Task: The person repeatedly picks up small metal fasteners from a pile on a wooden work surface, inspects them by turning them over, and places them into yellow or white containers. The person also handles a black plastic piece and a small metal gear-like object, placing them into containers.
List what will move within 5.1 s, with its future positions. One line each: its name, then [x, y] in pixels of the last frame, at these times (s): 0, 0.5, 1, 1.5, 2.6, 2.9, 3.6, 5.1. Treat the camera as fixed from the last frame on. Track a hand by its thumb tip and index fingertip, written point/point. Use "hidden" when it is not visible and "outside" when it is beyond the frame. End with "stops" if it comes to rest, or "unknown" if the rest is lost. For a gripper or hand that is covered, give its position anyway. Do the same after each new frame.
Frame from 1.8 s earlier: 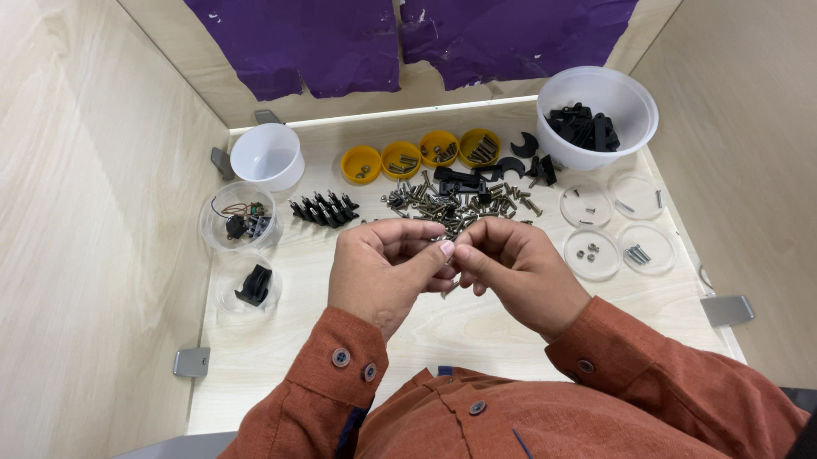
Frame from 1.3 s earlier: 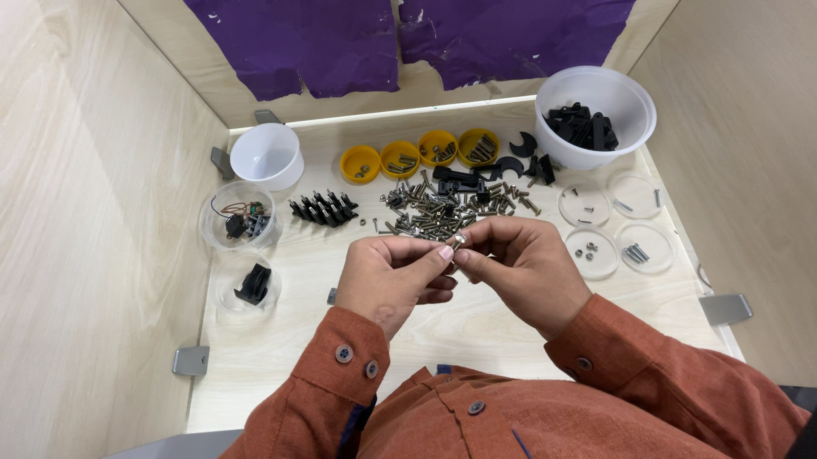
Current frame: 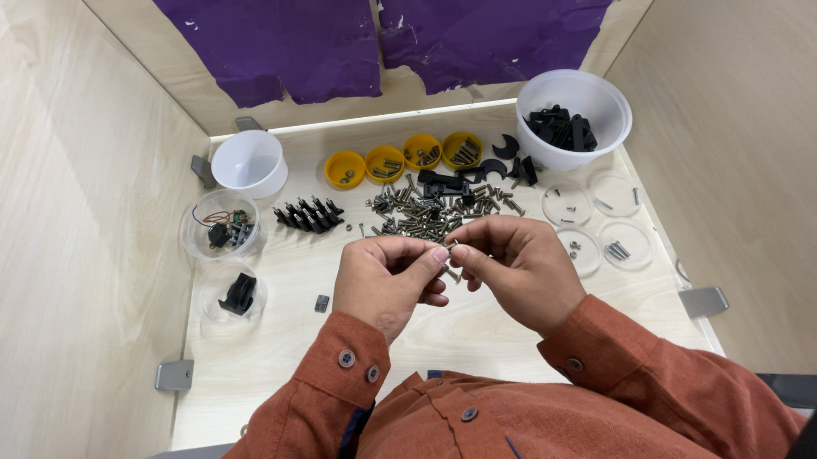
metal bolt: [451, 268] [453, 260] [453, 265] [447, 264] [464, 164] [469, 144] [467, 143] hidden
small metal nut: [452, 246] [453, 250] [448, 256] [437, 260] hidden hidden hidden hidden
left hand: [442, 253]/[446, 254] [442, 256]/[449, 247] [441, 265]/[447, 255] [436, 264]/[438, 251] [371, 302]/[368, 286] [365, 319]/[370, 286] [383, 320]/[370, 284] [387, 337]/[373, 271]
right hand: [456, 254]/[447, 245] [461, 248]/[460, 270] [457, 262]/[450, 242] [449, 273]/[442, 252] [477, 168]/[470, 162] [480, 143]/[478, 139] [477, 148]/[477, 140] [488, 247]/[484, 241]

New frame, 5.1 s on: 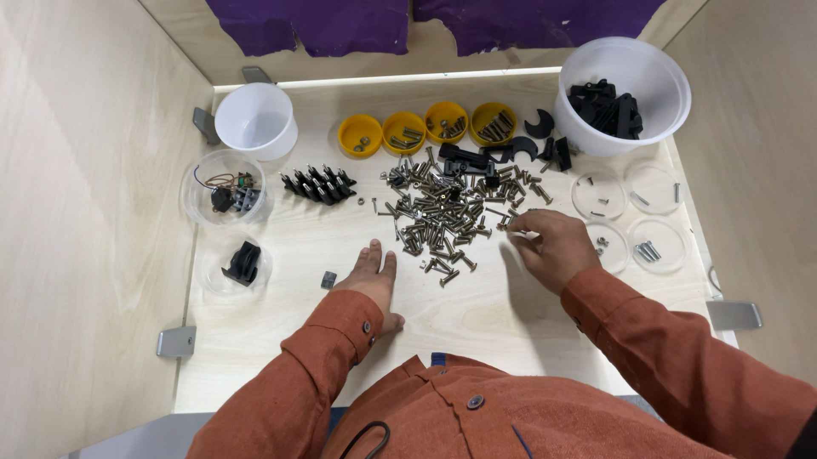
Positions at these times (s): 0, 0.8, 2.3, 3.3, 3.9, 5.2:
metal bolt: hidden hidden [450, 196] [453, 210] [456, 211] [461, 228]
small silver nut: hidden hidden [453, 192] [450, 209] [454, 210] [462, 227]
left hand: [399, 324]/[389, 252] [403, 320]/[391, 254] [440, 200]/[443, 193] [438, 206]/[458, 199] [440, 208]/[460, 202] [452, 228]/[458, 223]
right hand: [515, 239]/[512, 232] [496, 204]/[493, 202] [466, 197]/[453, 181] [470, 209]/[454, 200] [468, 219]/[454, 205] [474, 235]/[459, 215]

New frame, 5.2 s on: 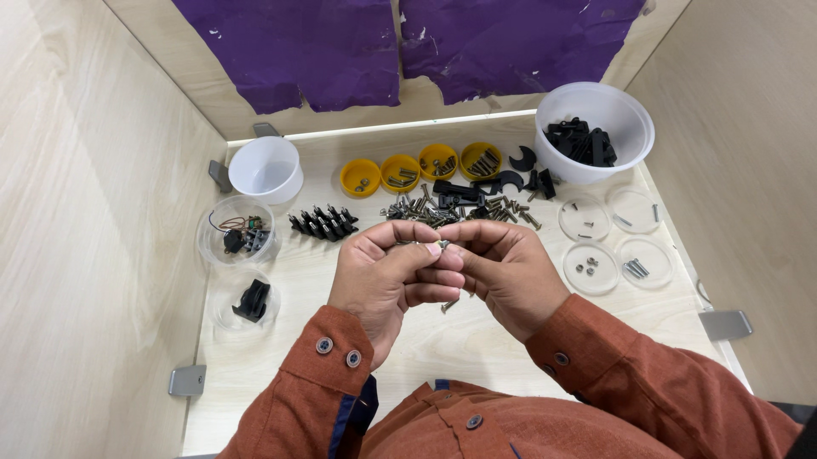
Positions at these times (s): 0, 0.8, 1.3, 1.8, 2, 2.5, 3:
metal bolt: [442, 245] [432, 257] [435, 241] [448, 253] [458, 274] [478, 202] [489, 165]
small silver nut: [443, 244] [428, 257] [437, 240] [439, 249] [433, 252] [398, 280] hidden
left hand: [433, 243]/[438, 239] [419, 259]/[435, 252] [427, 241]/[440, 235] [429, 252]/[446, 240] [427, 256]/[442, 241] [400, 286]/[392, 277] [396, 305]/[367, 285]
right hand: [454, 251]/[441, 235] [449, 256]/[436, 249] [448, 248]/[437, 243] [445, 263]/[442, 262] [450, 265]/[447, 262] [484, 201]/[487, 201] [494, 168]/[498, 167]

